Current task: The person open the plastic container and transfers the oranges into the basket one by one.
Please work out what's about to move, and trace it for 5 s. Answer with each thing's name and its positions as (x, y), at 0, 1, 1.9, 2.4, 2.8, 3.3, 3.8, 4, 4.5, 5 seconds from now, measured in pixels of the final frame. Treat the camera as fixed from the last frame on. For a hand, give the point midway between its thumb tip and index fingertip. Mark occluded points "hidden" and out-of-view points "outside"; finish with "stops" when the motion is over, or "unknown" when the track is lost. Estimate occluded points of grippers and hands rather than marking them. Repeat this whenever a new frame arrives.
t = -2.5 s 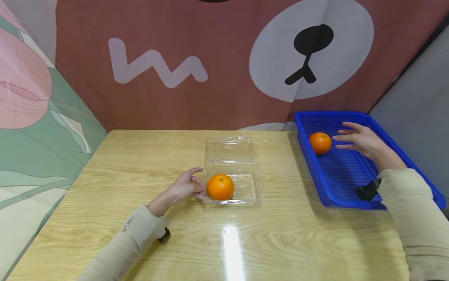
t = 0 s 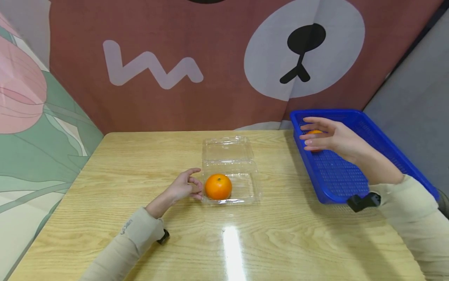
right hand: (306, 131) (278, 151) (260, 164) (244, 168) (237, 170) (231, 175) (224, 178) (223, 179) (219, 182) (215, 183)

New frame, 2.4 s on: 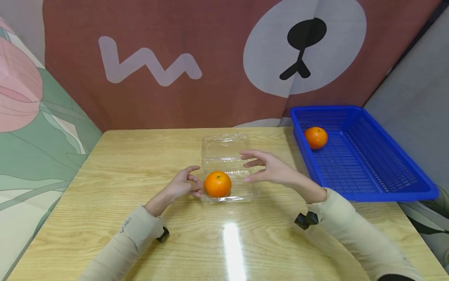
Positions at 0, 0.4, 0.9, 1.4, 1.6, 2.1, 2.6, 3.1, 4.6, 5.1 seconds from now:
orange: (217, 184) (217, 184) (217, 184) (217, 184) (217, 184) (217, 184) (217, 183) (217, 184) (229, 174) (235, 167)
right hand: (244, 166) (237, 168) (230, 173) (224, 176) (222, 177) (219, 179) (215, 181) (215, 181) (226, 172) (233, 164)

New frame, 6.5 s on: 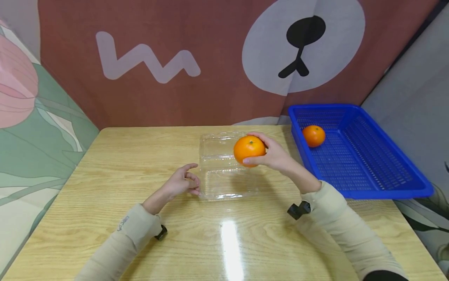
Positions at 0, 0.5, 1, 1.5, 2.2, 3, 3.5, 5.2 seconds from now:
orange: (250, 151) (255, 141) (260, 135) (271, 130) (289, 123) (307, 119) (315, 118) (346, 121)
right hand: (247, 147) (252, 136) (258, 130) (268, 125) (288, 117) (306, 111) (315, 110) (347, 114)

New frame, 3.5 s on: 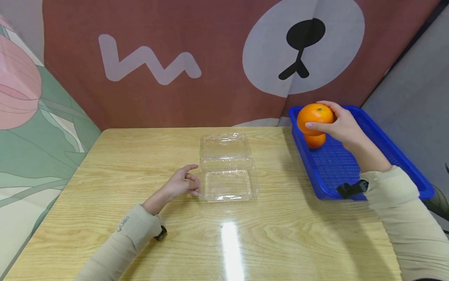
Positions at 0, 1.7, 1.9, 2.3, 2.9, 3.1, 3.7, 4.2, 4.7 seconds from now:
orange: (315, 119) (346, 123) (349, 124) (352, 126) (351, 128) (351, 130) (346, 136) (341, 138) (339, 140)
right hand: (314, 112) (347, 115) (349, 116) (354, 118) (353, 121) (352, 124) (349, 130) (343, 133) (342, 135)

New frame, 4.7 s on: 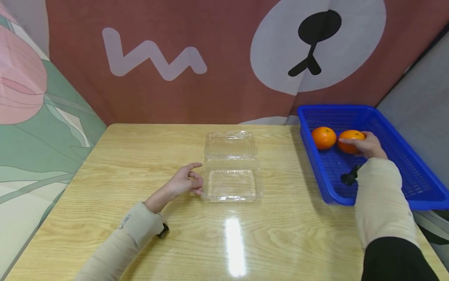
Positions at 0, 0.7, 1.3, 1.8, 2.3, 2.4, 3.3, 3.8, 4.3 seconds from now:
right hand: (355, 136) (358, 135) (368, 132) (372, 127) (375, 124) (376, 124) (371, 118) (366, 114) (359, 110)

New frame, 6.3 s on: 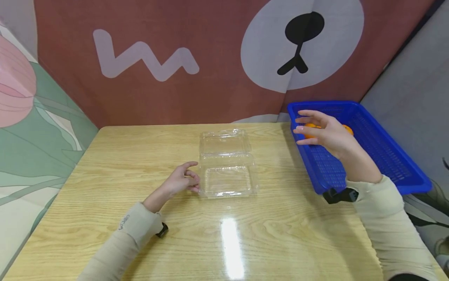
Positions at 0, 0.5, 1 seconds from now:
right hand: (300, 119) (285, 133) unknown

